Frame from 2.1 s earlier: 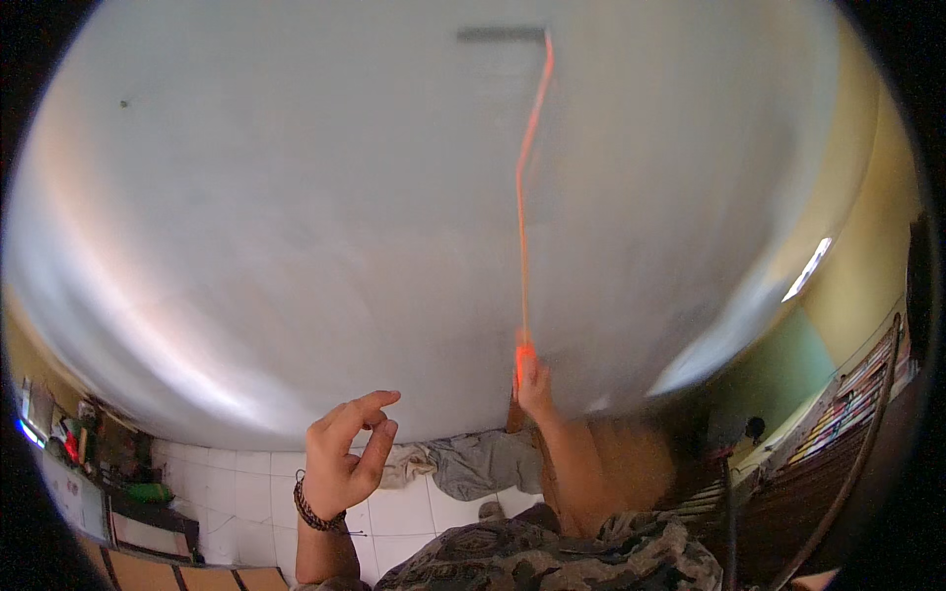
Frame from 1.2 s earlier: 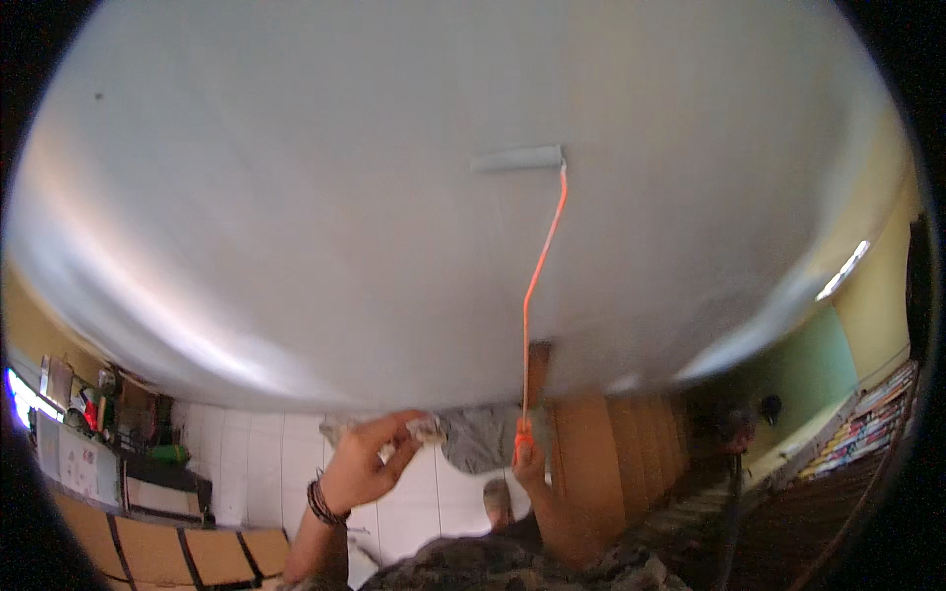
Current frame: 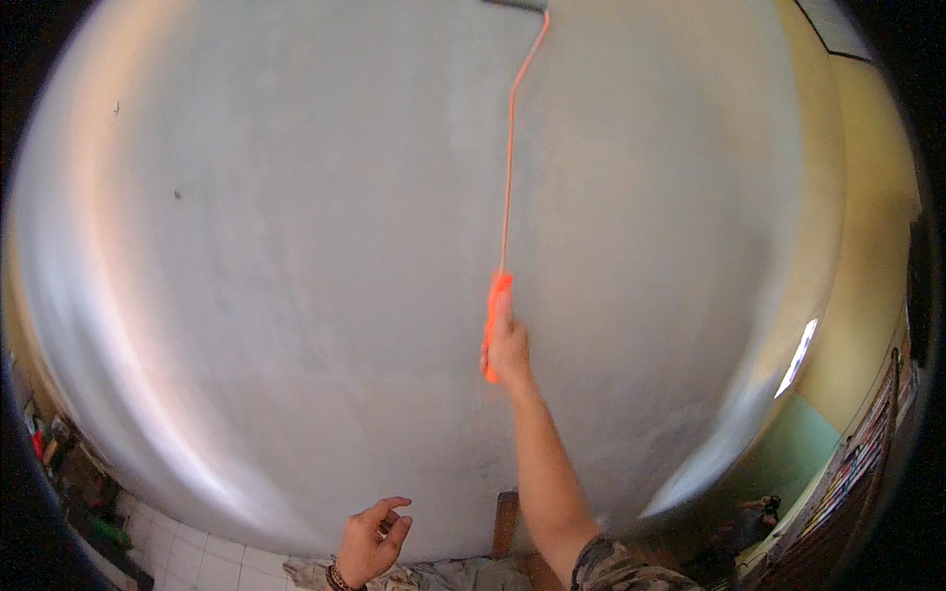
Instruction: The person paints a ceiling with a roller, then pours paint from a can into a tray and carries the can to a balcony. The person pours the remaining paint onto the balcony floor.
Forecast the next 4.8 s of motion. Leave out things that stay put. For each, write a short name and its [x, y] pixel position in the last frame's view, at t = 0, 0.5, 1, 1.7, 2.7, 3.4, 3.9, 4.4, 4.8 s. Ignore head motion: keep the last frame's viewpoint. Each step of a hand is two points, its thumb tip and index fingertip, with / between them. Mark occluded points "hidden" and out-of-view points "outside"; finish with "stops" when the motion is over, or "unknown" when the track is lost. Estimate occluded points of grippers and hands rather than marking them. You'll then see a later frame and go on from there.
long paint roller with orange handle: [508, 185] [522, 202] [502, 199] [529, 23] [534, 232] [542, 352] [527, 429] [520, 466] [520, 463]
left hand: [411, 522]/[408, 505] [406, 532]/[404, 516] [395, 540]/[391, 523] [372, 533]/[370, 523] [470, 564]/[466, 549] [572, 448]/[574, 409] [553, 495]/[560, 465] [537, 529]/[548, 498] [541, 534]/[550, 507]
right hand: [499, 312]/[488, 346] [522, 329]/[509, 364] [497, 313]/[483, 341] [548, 61]/[537, 111] [528, 350]/[514, 386] [542, 472]/[531, 471] [540, 530]/[535, 535] [521, 562]/[529, 547] [526, 566]/[526, 563]

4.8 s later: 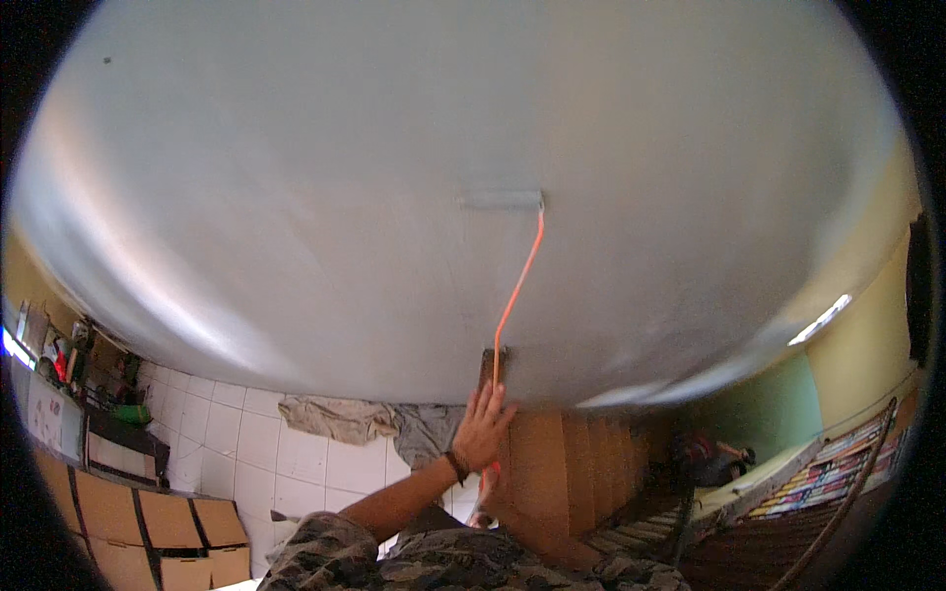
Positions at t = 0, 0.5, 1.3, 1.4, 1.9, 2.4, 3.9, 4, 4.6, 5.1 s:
long paint roller with orange handle: [498, 331] [456, 271] [423, 88] [411, 11] hidden outside hidden hidden hidden outside
left hand: [499, 430]/[516, 402] [466, 383]/[491, 350] [411, 225]/[449, 175] [391, 124]/[437, 52] unknown
right hand: [481, 458]/[484, 452] [445, 429]/[450, 425] [403, 318]/[394, 332] [388, 245]/[374, 270] unknown

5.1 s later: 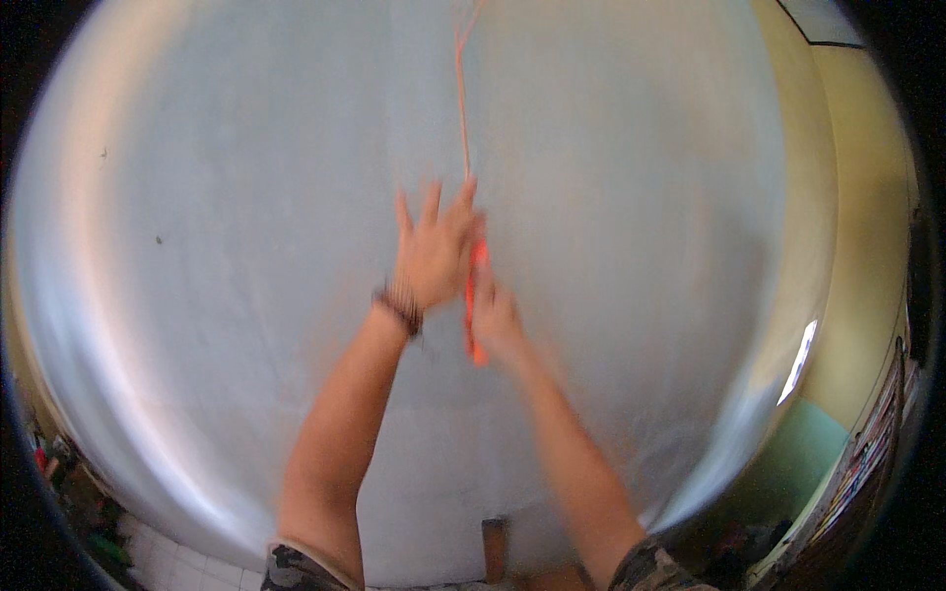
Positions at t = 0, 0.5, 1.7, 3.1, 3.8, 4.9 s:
long paint roller with orange handle: [466, 160] [482, 217] [499, 466] [471, 490] [410, 403] [373, 273]
left hand: [479, 241]/[483, 222] [496, 342]/[498, 316] [521, 570]/[527, 549] [487, 531]/[477, 506] [419, 436]/[397, 406] [389, 290]/[364, 245]
right hand: [482, 275]/[473, 302] [495, 364]/[480, 391] [526, 558]/[519, 560] outside/[489, 589] [435, 548]/[431, 564] [399, 436]/[387, 460]

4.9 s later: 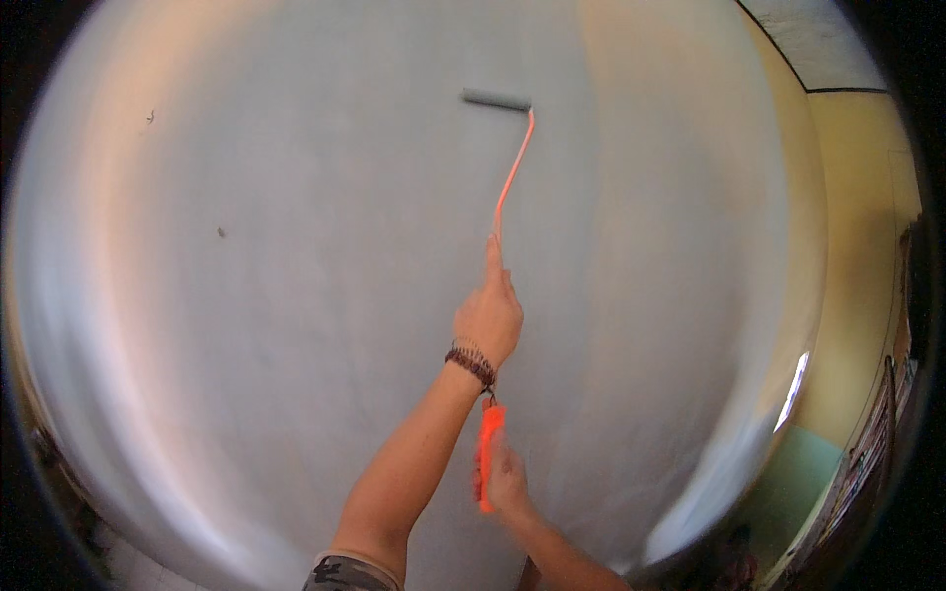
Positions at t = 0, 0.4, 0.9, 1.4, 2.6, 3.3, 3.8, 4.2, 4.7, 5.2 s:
long paint roller with orange handle: [494, 273] [531, 186] [545, 201] [539, 79] [538, 495] [495, 374] [470, 95] [510, 434] [463, 496] [346, 241]
left hand: [510, 290]/[486, 245] [483, 382]/[463, 339] unknown
right hand: [503, 437]/[478, 466] [558, 281]/[539, 321] [554, 296]/[538, 341] [562, 114]/[541, 166] outside [496, 513]/[488, 535] [478, 188]/[481, 225] [513, 562]/[504, 581] outside [367, 408]/[369, 455]

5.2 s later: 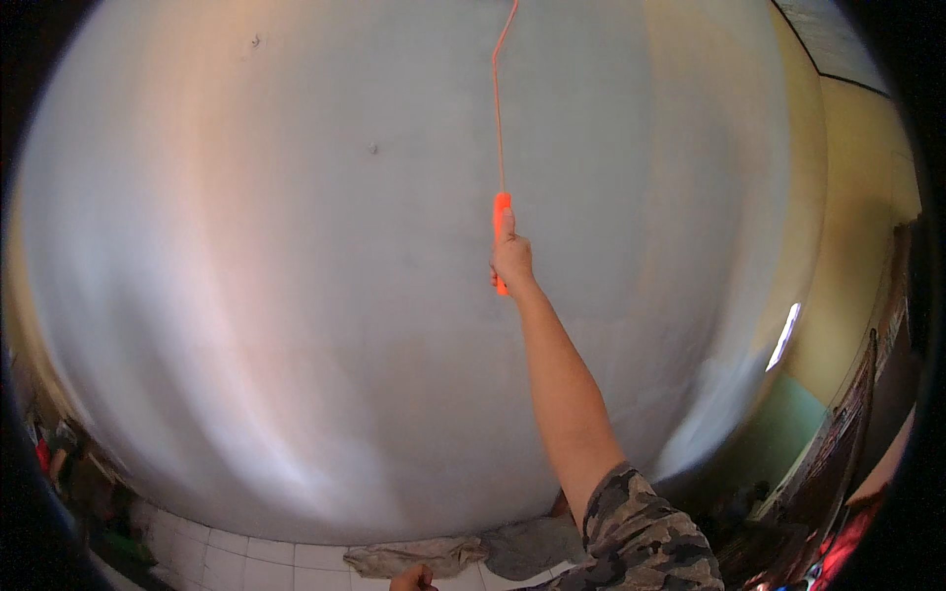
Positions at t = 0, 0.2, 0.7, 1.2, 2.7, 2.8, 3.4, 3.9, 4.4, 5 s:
long paint roller with orange handle: [498, 133] [468, 241] [489, 74] [517, 137] [493, 183] [498, 241] [503, 234] [453, 253] [460, 253] [473, 451]
left hand: [429, 578]/[426, 574] [406, 589]/[403, 585] [355, 580]/[351, 578] [392, 538]/[386, 541] [534, 231]/[535, 199] [535, 285]/[538, 254] [530, 290]/[525, 283] [483, 296]/[473, 282] [489, 297]/[476, 286] [497, 514]/[483, 519]
right hand: [505, 222]/[493, 263] [463, 348]/[454, 377] [507, 126]/[493, 174] [534, 215]/[519, 256] [497, 320]/[489, 345] [498, 369]/[495, 383] [506, 379]/[498, 398] [456, 376]/[450, 396] [460, 384]/[454, 407] [487, 574]/[478, 589]

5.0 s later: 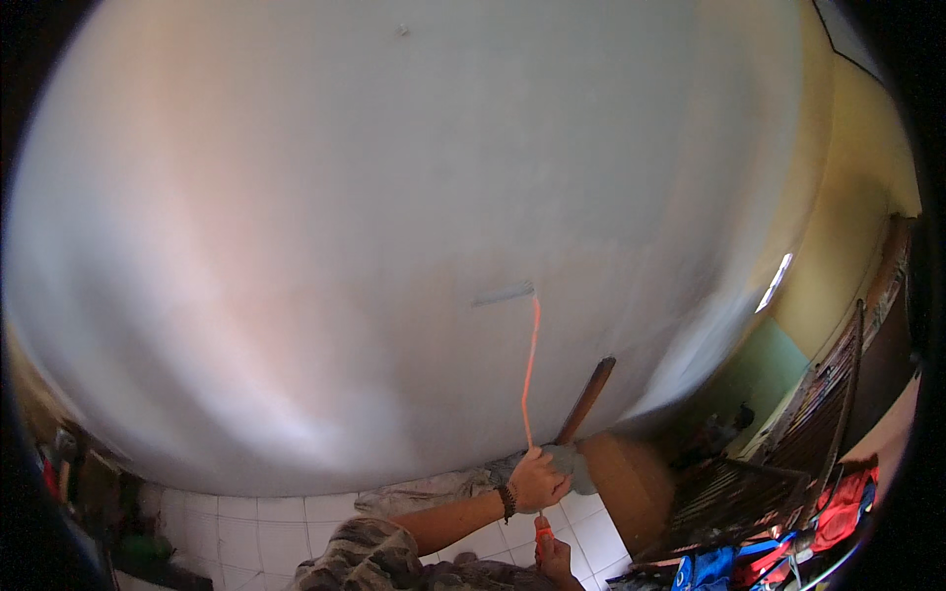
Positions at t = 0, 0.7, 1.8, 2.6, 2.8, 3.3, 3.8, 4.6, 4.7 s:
long paint roller with orange handle: [525, 406] [517, 431] [622, 388] [609, 582] outside outside outside [495, 590] [500, 576]
left hand: [566, 479]/[550, 484] [602, 525]/[584, 531] [647, 477]/[645, 466] [580, 575]/[588, 585] outside outside outside [512, 560]/[499, 567] [521, 540]/[510, 550]
right hand: [545, 533]/[534, 547] [573, 544]/[565, 551] [597, 518]/[589, 519] [611, 567]/[580, 575] outside outside outside outside/[384, 587] [397, 585]/[393, 578]

